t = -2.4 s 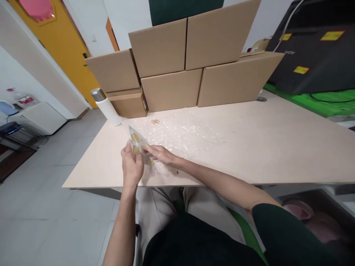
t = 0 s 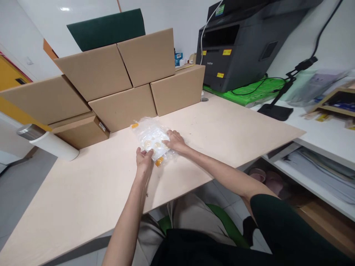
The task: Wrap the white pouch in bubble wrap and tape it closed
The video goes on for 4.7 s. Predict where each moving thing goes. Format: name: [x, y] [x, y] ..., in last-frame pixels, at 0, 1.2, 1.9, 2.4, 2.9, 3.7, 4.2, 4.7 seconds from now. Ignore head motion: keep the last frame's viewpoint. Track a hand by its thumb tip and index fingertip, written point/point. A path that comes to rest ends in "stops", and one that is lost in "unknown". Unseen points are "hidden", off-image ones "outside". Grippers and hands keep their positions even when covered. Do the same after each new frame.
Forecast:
white pouch with yellow print: [155, 144] [146, 166] [144, 180] [157, 185] [158, 195] [173, 189] [152, 210] [142, 200]
clear bubble wrap sheet with orange tape: [155, 142] [142, 158] [137, 170] [143, 180] [150, 196] [167, 189] [156, 210] [151, 202]
left hand: [152, 148]/[140, 147] [126, 153]/[129, 149] [100, 151]/[105, 142] unknown
right hand: [163, 141]/[167, 135] [154, 159]/[151, 151] [153, 169]/[144, 154] [158, 175]/[142, 160] [164, 189]/[139, 185] [169, 177]/[150, 163] [154, 188]/[135, 169] [147, 174]/[144, 160]

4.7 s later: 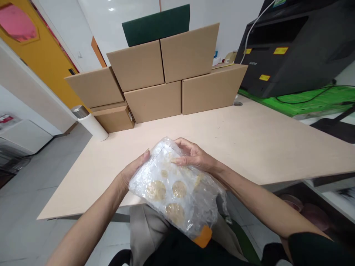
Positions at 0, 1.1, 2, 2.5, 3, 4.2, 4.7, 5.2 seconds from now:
white pouch with yellow print: [166, 185] [173, 146] [173, 145] [173, 146] [176, 147] [177, 150] [170, 153] [176, 154]
clear bubble wrap sheet with orange tape: [174, 189] [174, 154] [175, 153] [174, 154] [175, 154] [176, 157] [169, 157] [172, 156]
left hand: [150, 149]/[169, 157] [170, 150]/[165, 138] [175, 164]/[166, 141] [175, 161]/[167, 141] [167, 152]/[161, 140] [153, 142]/[150, 146] [149, 143]/[143, 141] unknown
right hand: [174, 162]/[171, 150] [168, 143]/[166, 136] [171, 149]/[169, 138] [170, 151]/[168, 139] [173, 146]/[172, 135] [182, 136]/[186, 138] [185, 130]/[179, 131] [178, 143]/[179, 139]

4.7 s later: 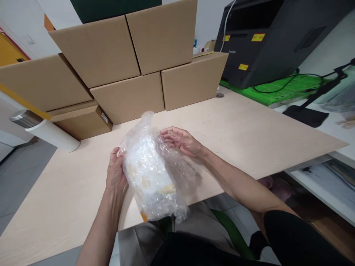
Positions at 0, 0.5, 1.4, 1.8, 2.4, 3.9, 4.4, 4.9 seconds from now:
white pouch with yellow print: [150, 171] [158, 170] [136, 180] [136, 180] [136, 180] [136, 180] [123, 193] [90, 207]
clear bubble wrap sheet with orange tape: [152, 168] [157, 165] [157, 159] [157, 159] [153, 164] [157, 161] stops
right hand: [168, 135]/[161, 135] [162, 147]/[163, 142] [168, 138]/[170, 133] [169, 138]/[172, 133] [177, 135]/[179, 127] [194, 138]/[193, 137] [192, 138]/[193, 138] unknown

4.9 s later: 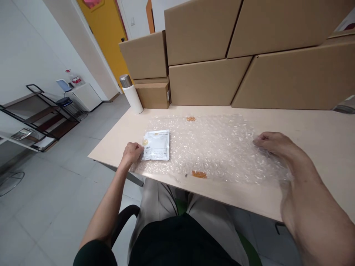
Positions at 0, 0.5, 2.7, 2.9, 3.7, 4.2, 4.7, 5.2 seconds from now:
white pouch with yellow print: [156, 146] [154, 147] [229, 129] [223, 131] [228, 146] [225, 140] [208, 137] [204, 135]
clear bubble wrap sheet with orange tape: [202, 146] [202, 146] [215, 131] [214, 130] [216, 147] [218, 148] [206, 142] [202, 142]
left hand: [143, 148]/[141, 152] [141, 148]/[139, 143] [232, 141]/[232, 134] [231, 141]/[233, 136] [209, 132]/[196, 118] [187, 137]/[199, 124] [195, 130]/[191, 126] [202, 144]/[197, 126]

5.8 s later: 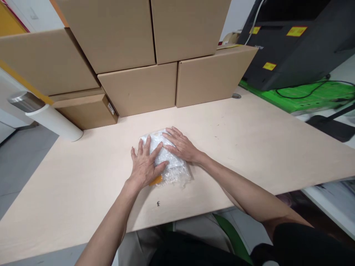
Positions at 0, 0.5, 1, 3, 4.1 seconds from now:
white pouch with yellow print: [163, 151] [161, 151] [162, 148] [154, 165] [115, 166]
clear bubble wrap sheet with orange tape: [165, 157] [164, 157] [165, 152] [164, 163] [164, 164]
left hand: [166, 163]/[162, 145] [167, 165]/[170, 150] [166, 170]/[168, 154] [99, 201]/[98, 202] [103, 204]/[93, 192]
right hand: [164, 147]/[161, 135] [168, 152]/[162, 136] [173, 134]/[177, 137] [190, 133]/[190, 130] [125, 153]/[126, 155]

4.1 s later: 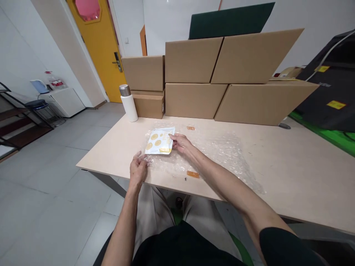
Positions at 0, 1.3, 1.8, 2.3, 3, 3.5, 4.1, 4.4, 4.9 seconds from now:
white pouch with yellow print: [160, 141] [152, 144] [179, 139] [185, 145] [223, 138] [222, 147] [222, 144] [219, 147] [211, 136]
clear bubble wrap sheet with orange tape: [197, 153] [192, 151] [201, 149] [206, 146] [226, 136] [223, 145] [222, 142] [219, 142] [215, 142]
left hand: [147, 161]/[142, 152] [145, 150]/[142, 147] [179, 153]/[184, 142] [186, 161]/[185, 150] [228, 153]/[227, 139] [247, 168]/[242, 168] [233, 165]/[236, 160] [213, 134]/[209, 119] [209, 138]/[206, 127]
right hand: [169, 136]/[170, 136] [163, 143]/[164, 143] [184, 168]/[181, 171] [192, 152]/[191, 159] [230, 147]/[217, 156] [237, 141]/[236, 145] [221, 139]/[222, 136] [228, 143]/[219, 137] [221, 128]/[221, 121]

